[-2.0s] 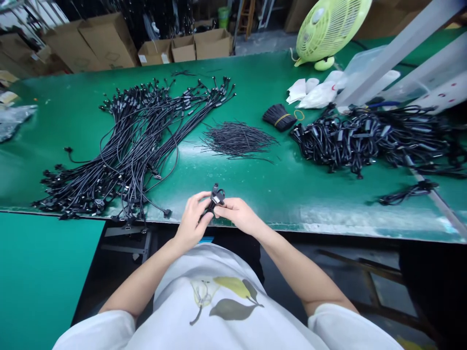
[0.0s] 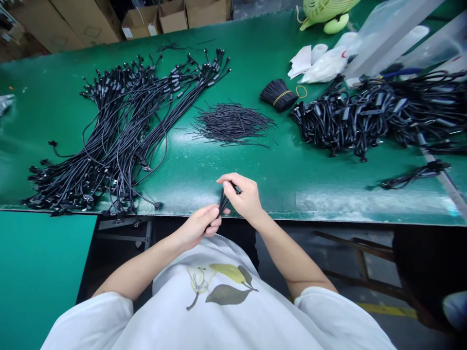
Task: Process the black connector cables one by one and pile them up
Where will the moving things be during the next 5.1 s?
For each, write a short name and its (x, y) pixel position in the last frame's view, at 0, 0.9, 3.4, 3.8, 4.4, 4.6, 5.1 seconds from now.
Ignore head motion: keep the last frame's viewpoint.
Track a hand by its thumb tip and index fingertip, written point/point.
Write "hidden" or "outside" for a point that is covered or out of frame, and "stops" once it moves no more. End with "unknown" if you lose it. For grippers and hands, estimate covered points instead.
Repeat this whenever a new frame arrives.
black connector cable: (224, 201) (237, 194) hidden hidden hidden hidden hidden
black connector cable: hidden hidden (174, 154) (177, 173) (153, 182) (155, 178) (168, 187)
left hand: (222, 207)/(229, 214) (229, 200)/(228, 178) (136, 210)/(143, 209) (123, 194)/(141, 200) (107, 201)/(122, 192) (111, 199)/(124, 188) (147, 201)/(160, 200)
right hand: (227, 182)/(219, 184) (241, 194)/(238, 179) unknown

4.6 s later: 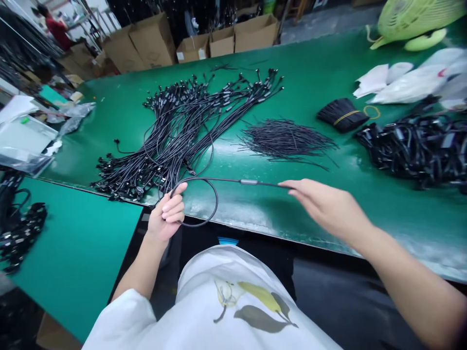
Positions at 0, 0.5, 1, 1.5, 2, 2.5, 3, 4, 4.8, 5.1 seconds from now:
black connector cable: (210, 182) (219, 192) (234, 202) (237, 205) (256, 228) (251, 229) (252, 230) (247, 196) (243, 224) (251, 221)
left hand: (170, 194)/(181, 186) (204, 202)/(212, 204) (223, 203)/(229, 220) (231, 209)/(235, 219) (252, 242)/(253, 247) (250, 232)/(241, 243) (252, 230)/(246, 238) (248, 199)/(250, 195) (243, 225)/(242, 199) (246, 228)/(250, 203)
right hand: (295, 192)/(282, 185) (264, 256)/(267, 265) (240, 196)/(237, 200) (248, 195)/(245, 207) (277, 193)/(249, 202) (255, 235)/(244, 225) (256, 229)/(258, 234) (250, 206)/(247, 208) (251, 224)/(250, 223) (259, 220)/(258, 223)

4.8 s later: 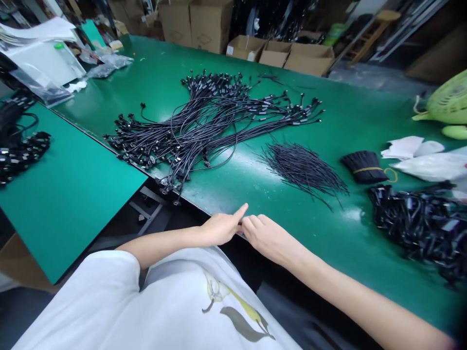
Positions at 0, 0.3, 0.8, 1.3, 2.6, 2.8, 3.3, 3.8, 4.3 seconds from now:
black connector cable: (240, 227) (247, 227) (262, 207) (270, 213) (266, 213) (287, 220) outside hidden hidden
left hand: (239, 227)/(246, 204) (240, 231)/(252, 211) (246, 218)/(254, 197) (245, 231)/(255, 247) (272, 225)/(276, 221) (268, 226)/(267, 217) (245, 224)/(249, 220) (186, 146)/(185, 137) (206, 175)/(206, 178)
right hand: (249, 228)/(247, 228) (255, 228)/(252, 230) (254, 210)/(253, 219) (265, 219)/(265, 233) (258, 225)/(253, 225) (293, 240)/(290, 244) outside unknown

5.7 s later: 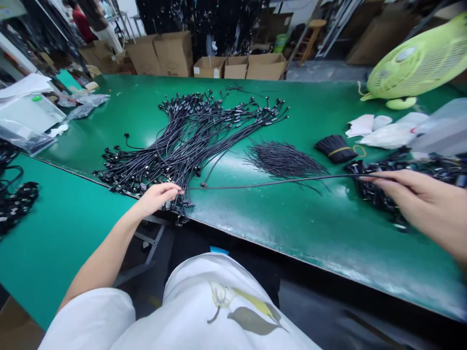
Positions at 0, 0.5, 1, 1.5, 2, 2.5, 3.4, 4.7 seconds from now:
black connector cable: (281, 182) (255, 212) (231, 184) (235, 208) (241, 205) (241, 205) (251, 197) (248, 204)
left hand: (176, 187)/(179, 188) (209, 201)/(215, 206) (193, 190)/(202, 192) (235, 208)/(237, 212) (235, 205)/(238, 217) (228, 201)/(235, 217) (239, 194)/(239, 212) (242, 208)/(245, 206)
right hand: (370, 182)/(357, 178) (289, 235)/(296, 244) (291, 197)/(284, 197) (250, 235)/(253, 241) (250, 194)/(247, 201) (262, 197)/(254, 208) (273, 183)/(257, 187) (270, 193)/(249, 188)

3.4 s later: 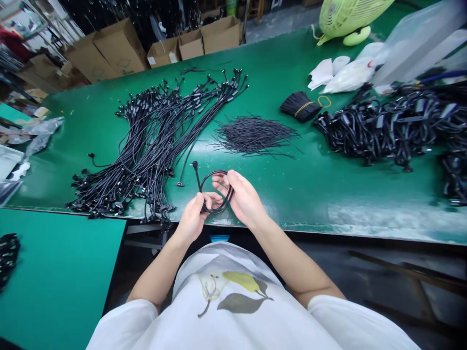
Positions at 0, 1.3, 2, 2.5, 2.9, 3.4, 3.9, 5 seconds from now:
black connector cable: (215, 191) (216, 197) (232, 223) (231, 223) (234, 218) (231, 231) (229, 203) (226, 201)
left hand: (202, 191)/(209, 208) (213, 202)/(217, 198) (234, 236)/(238, 239) (237, 217)/(234, 227) (238, 222)/(242, 231) (231, 229)/(227, 240) (217, 209)/(216, 214) (222, 206)/(227, 197)
right hand: (229, 171)/(219, 177) (227, 183)/(211, 181) (220, 188)/(219, 193) (219, 184)/(220, 190) (230, 172)/(227, 186) (236, 229)/(232, 225) (245, 196)/(240, 193) (229, 212)/(223, 212)

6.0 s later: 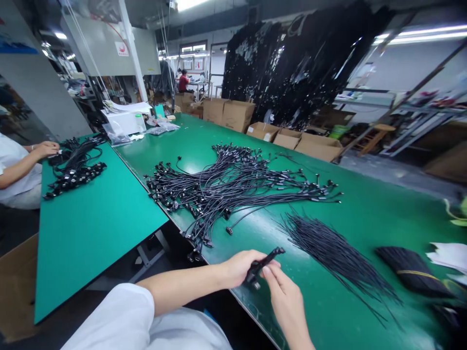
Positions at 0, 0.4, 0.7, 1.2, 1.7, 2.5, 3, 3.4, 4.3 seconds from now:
black connector cable: (263, 265) (251, 283) (261, 275) (284, 306) (278, 291) outside hidden hidden hidden
black connector cable: (263, 206) (263, 206) (263, 206) (263, 206) (263, 206) (263, 206) (272, 212) (271, 224) (268, 258)
left hand: (265, 260)/(277, 268) (257, 259)/(259, 290) (263, 284)/(265, 280) (291, 303)/(290, 290) (295, 305)/(288, 289) (260, 286)/(263, 282) (241, 244)/(246, 239) (228, 260)/(226, 265) (274, 299)/(283, 303)
right hand: (266, 268)/(261, 276) (273, 292)/(265, 298) (266, 290)/(266, 295) (293, 310)/(281, 314) (279, 311)/(274, 305) outside outside (316, 201)/(309, 205) (297, 317)/(306, 331)

